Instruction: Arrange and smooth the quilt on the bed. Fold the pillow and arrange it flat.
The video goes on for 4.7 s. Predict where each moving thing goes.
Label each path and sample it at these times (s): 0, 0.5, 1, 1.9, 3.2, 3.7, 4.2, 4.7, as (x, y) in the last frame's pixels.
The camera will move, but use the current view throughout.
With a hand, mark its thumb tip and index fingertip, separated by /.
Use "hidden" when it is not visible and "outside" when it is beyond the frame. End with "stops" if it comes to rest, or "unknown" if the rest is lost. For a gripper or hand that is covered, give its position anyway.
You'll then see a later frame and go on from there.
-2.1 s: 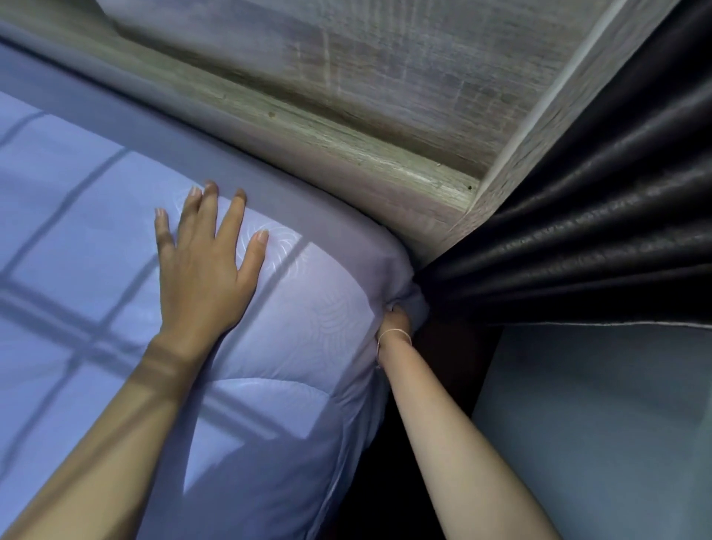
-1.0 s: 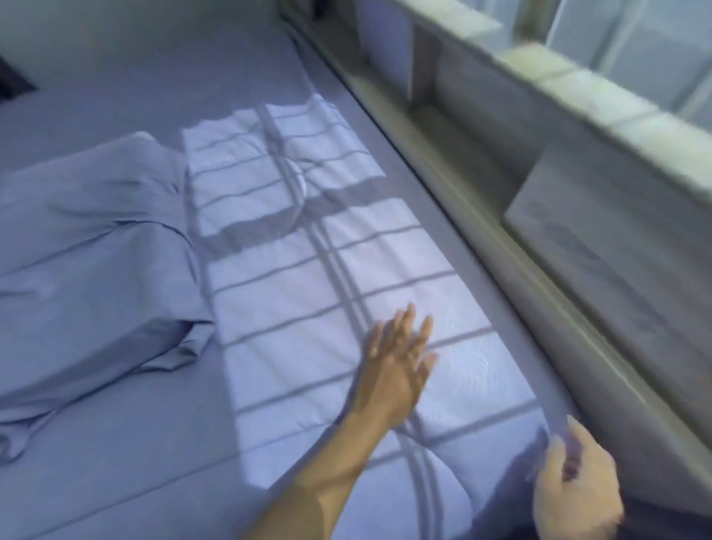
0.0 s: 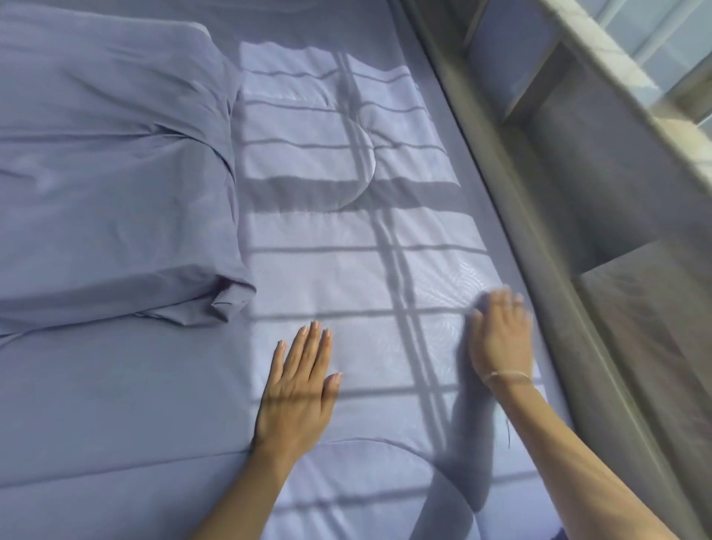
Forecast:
lavender-gray pillow: (111, 173) (111, 173) (111, 173) (111, 173) (13, 301) (117, 291) (104, 293) (171, 318)
left hand: (330, 370)/(321, 333) (330, 369)/(321, 334) (329, 373)/(320, 337) outside outside outside outside (25, 459)/(21, 502)
right hand: (474, 314)/(490, 303) (470, 264)/(482, 255) (516, 402)/(529, 377) (261, 398)/(307, 335) (211, 401)/(226, 394) (194, 234)/(209, 240) (162, 328)/(214, 343) (277, 263)/(296, 270)

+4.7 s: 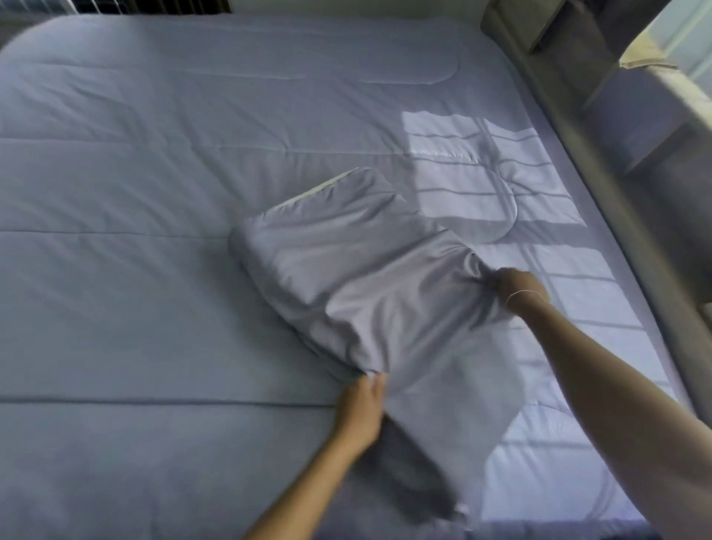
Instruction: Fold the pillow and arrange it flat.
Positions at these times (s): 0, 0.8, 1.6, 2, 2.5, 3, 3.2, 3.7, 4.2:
lavender-gray pillow: (389, 312) (412, 332) (423, 338) (420, 341) (396, 338) (384, 337) (384, 340) (400, 341) (418, 340)
left hand: (380, 377)/(381, 400) (275, 299)/(261, 317) (288, 296)/(281, 305) (297, 233)/(286, 244) (294, 230)/(279, 249) (258, 253)/(240, 267) (276, 255)/(253, 249) (284, 268)/(264, 280) (273, 333)/(253, 351)
right hand: (491, 280)/(494, 285) (557, 328)/(582, 334) (609, 348)/(631, 341) (613, 353)/(612, 365) (592, 257)/(588, 272) (538, 251)/(553, 245) (516, 264)/(531, 250) (518, 272)/(533, 254) (440, 365)/(450, 328)

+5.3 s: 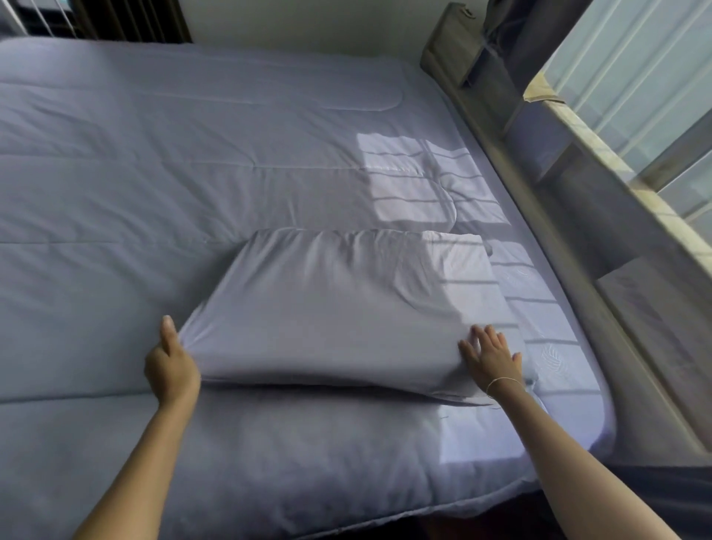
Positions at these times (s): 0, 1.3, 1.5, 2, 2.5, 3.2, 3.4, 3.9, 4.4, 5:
lavender-gray pillow: (350, 314) (350, 316) (350, 316) (350, 316) (361, 317) (371, 323) (375, 327) (394, 343) (549, 309) (620, 305)
left hand: (164, 325)/(180, 353) (282, 286)/(265, 267) (245, 287)/(222, 275) (278, 312)/(254, 297) (362, 346)/(317, 346) (319, 324)/(273, 329) (333, 334)/(304, 358) (331, 343)/(330, 359) (467, 300)/(464, 316) (523, 283)/(503, 290)
right hand: (463, 341)/(471, 329) (371, 283)/(376, 263) (442, 286)/(453, 269) (458, 298)/(481, 283) (404, 261)/(409, 235) (428, 285)/(442, 285) (428, 284)/(440, 280) (464, 307)/(467, 304) (645, 273)/(655, 283) outside

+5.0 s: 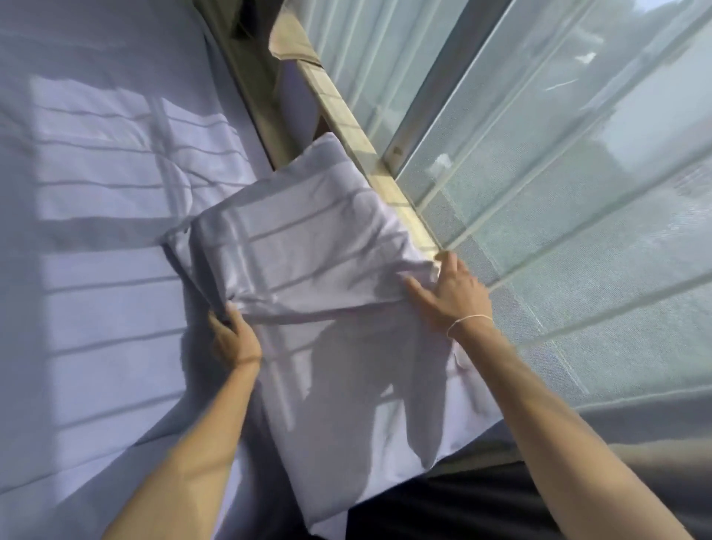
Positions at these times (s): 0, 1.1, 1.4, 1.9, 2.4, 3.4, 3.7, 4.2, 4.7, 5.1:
lavender-gray pillow: (334, 323) (338, 313) (338, 313) (338, 313) (338, 313) (334, 326) (346, 323) (349, 315) (355, 290) (351, 290)
left hand: (226, 306)/(215, 314) (249, 206)/(235, 200) (295, 197)/(292, 188) (344, 160)/(336, 154) (346, 143)/(336, 129) (257, 332)/(240, 343) (289, 311)/(275, 329) (296, 315)/(292, 319) (300, 332)/(286, 333) (336, 428)/(306, 397)
right hand: (407, 278)/(434, 267) (354, 226)/(370, 188) (365, 301)/(371, 260) (377, 336)/(378, 287) (378, 339)/(386, 295) (423, 290)/(419, 292) (441, 285)/(434, 289) (438, 270)/(428, 268) (407, 302)/(445, 255) (439, 381)/(484, 304)

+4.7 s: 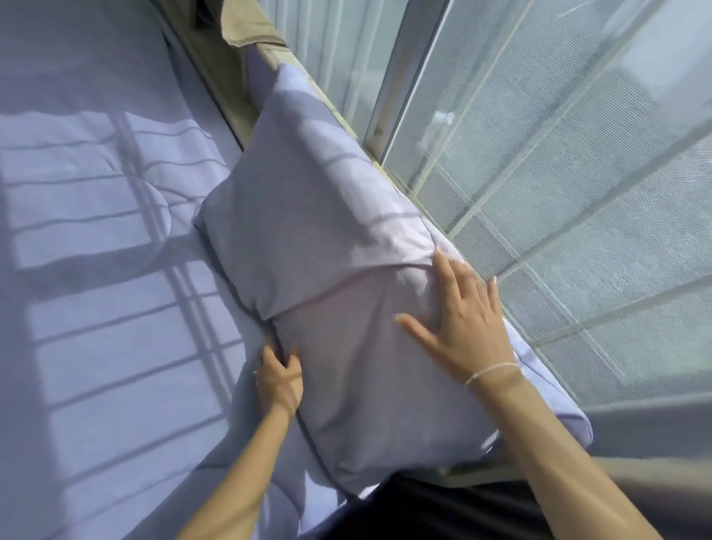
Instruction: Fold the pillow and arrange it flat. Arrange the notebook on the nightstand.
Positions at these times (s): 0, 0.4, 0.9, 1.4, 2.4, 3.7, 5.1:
left hand: (297, 349)/(284, 351) (347, 447)/(312, 417) (324, 455)/(326, 465) (341, 451)/(330, 396) (316, 392)/(300, 339) outside outside
right hand: (398, 316)/(438, 253) (447, 400)/(490, 306) (560, 422)/(515, 355) (484, 398)/(504, 343) (407, 409)/(442, 353) outside outside

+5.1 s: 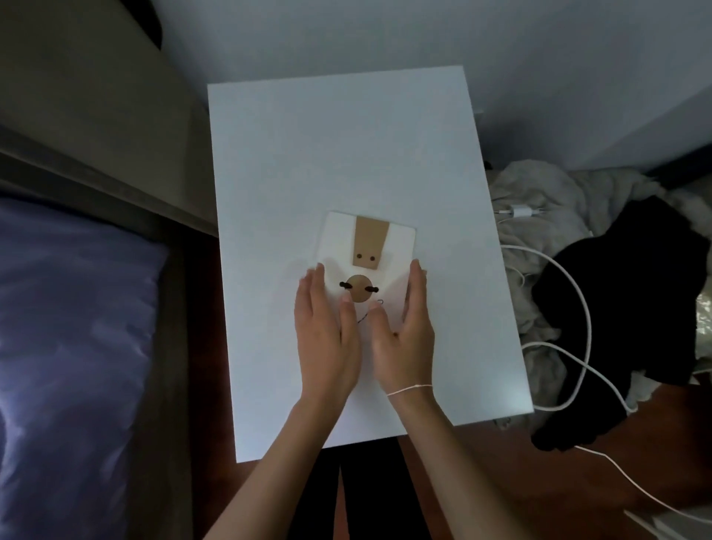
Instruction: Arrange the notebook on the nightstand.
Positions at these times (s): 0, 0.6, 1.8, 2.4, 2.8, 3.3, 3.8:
white notebook-style frame with cartoon girl: (364, 271) (316, 275) (276, 205) (343, 180) (351, 186) (360, 193) (333, 114)
left hand: (345, 290)/(319, 260) (267, 274)/(268, 227) (292, 213)/(239, 133) (352, 207)/(306, 107) (319, 131)/(340, 125) (310, 158)/(335, 155) (297, 163)/(279, 117)
right hand: (376, 298)/(416, 257) (365, 272)/(377, 243) (356, 246)/(344, 191) (351, 234)/(338, 203) unknown

